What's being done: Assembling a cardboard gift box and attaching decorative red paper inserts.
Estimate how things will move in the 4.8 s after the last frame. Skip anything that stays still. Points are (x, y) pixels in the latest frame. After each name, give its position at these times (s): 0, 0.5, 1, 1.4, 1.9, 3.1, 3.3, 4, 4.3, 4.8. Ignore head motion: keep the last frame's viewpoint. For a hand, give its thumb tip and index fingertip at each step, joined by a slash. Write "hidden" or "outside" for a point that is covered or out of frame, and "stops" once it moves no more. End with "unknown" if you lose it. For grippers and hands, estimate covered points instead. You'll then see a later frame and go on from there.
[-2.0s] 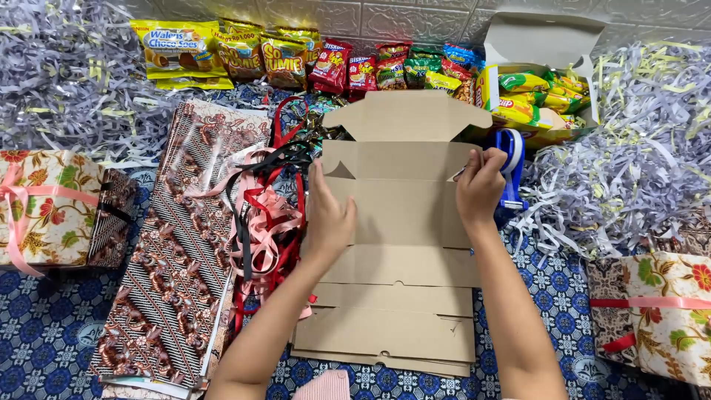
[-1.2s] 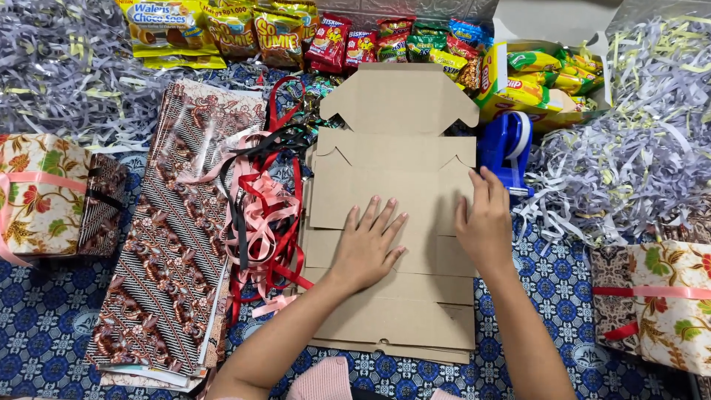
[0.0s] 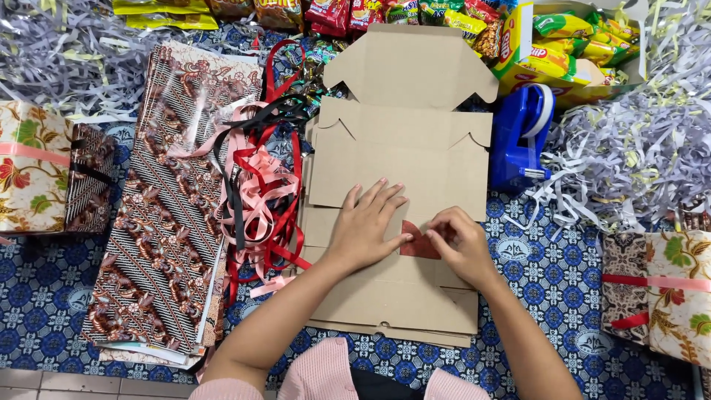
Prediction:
right hand: (427, 232)/(429, 227) (436, 225)/(445, 223) (434, 232)/(443, 234) (433, 239)/(442, 241) (432, 242)/(442, 246) (439, 224)/(445, 229) (435, 230)/(444, 233) (435, 247)/(445, 249) (433, 255)/(446, 255) (434, 256)/(445, 254)

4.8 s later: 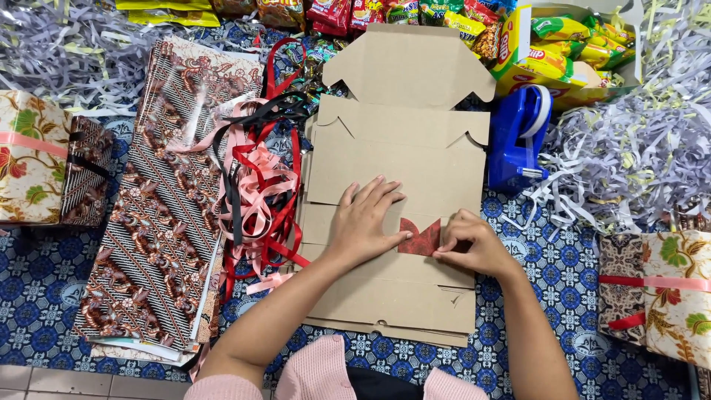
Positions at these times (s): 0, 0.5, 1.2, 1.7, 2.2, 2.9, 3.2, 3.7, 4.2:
right hand: (432, 254)/(444, 252) (440, 224)/(446, 226) (436, 249)/(446, 250) (431, 256)/(441, 253) (433, 223)/(440, 225) (431, 247)/(440, 248) (429, 255)/(441, 254) (436, 224)/(442, 222) (431, 236)/(441, 238)

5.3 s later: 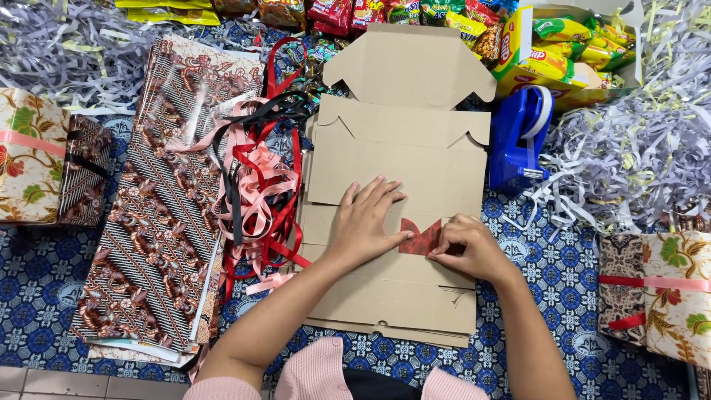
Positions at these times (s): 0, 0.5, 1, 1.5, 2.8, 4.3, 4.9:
left hand: (409, 237)/(404, 199) (396, 212)/(395, 190) (329, 240)/(315, 201) (329, 240)/(313, 201) (369, 252)/(367, 242) (359, 247)/(371, 246) (355, 217)/(355, 214)
right hand: (429, 256)/(437, 254) (425, 238)/(431, 237) (425, 238)/(431, 237) (424, 239)/(430, 236) (405, 249)/(385, 237) (401, 253)/(383, 235) (402, 253)/(379, 240)

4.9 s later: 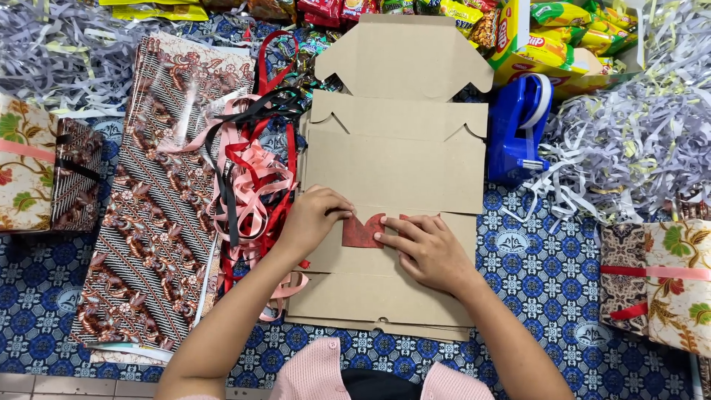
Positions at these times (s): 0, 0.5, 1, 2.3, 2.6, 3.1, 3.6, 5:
left hand: (352, 214)/(352, 211) (350, 219)/(349, 219) (349, 237)/(348, 225) (353, 239)/(347, 216) (352, 248)/(348, 219) (349, 217)/(345, 206) (352, 237)/(345, 205) (368, 152)/(355, 159)
right hand: (401, 250)/(377, 237) (401, 250)/(380, 239) (400, 251)/(380, 240) (398, 251)/(380, 240) (399, 251)/(381, 240) (399, 251)/(382, 240) (398, 251)/(382, 242) (422, 181)/(426, 155)

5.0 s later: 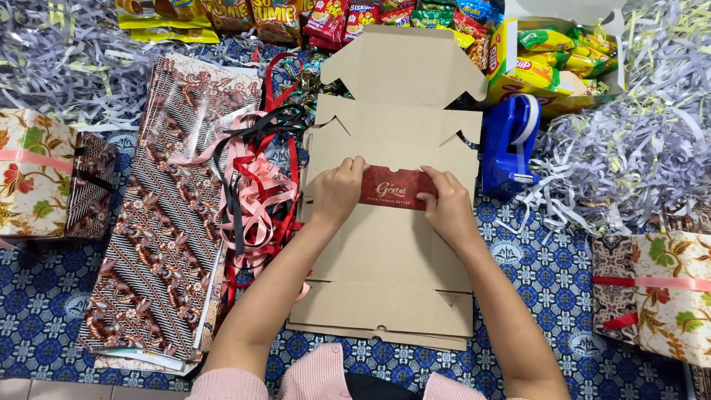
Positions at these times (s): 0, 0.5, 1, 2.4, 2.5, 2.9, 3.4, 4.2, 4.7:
left hand: (368, 166)/(356, 171) (369, 182)/(367, 173) (380, 212)/(382, 183) (371, 187)/(375, 177) (363, 180)/(372, 177) (358, 173)/(365, 173) (358, 191)/(362, 185) (356, 206)/(361, 181) (369, 184)/(366, 179)
right hand: (420, 193)/(423, 169) (422, 196)/(412, 191) (401, 214)/(405, 191) (403, 207)/(402, 183) stops

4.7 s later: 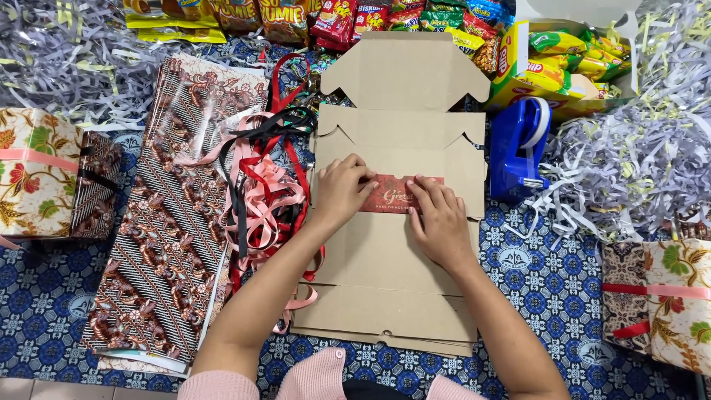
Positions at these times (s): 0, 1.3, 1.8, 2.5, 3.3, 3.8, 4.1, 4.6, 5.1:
left hand: (374, 186)/(371, 181) (383, 179)/(373, 178) (386, 190)/(372, 179) (389, 207)/(373, 181) (391, 210)/(394, 187) stops
right hand: (411, 211)/(408, 186) (411, 210)/(410, 187) (412, 210)/(410, 187) (412, 210)/(410, 187) (410, 200)/(410, 187) (404, 182)/(413, 169) (404, 191)/(411, 165) (403, 207)/(413, 162) (404, 214)/(410, 163)

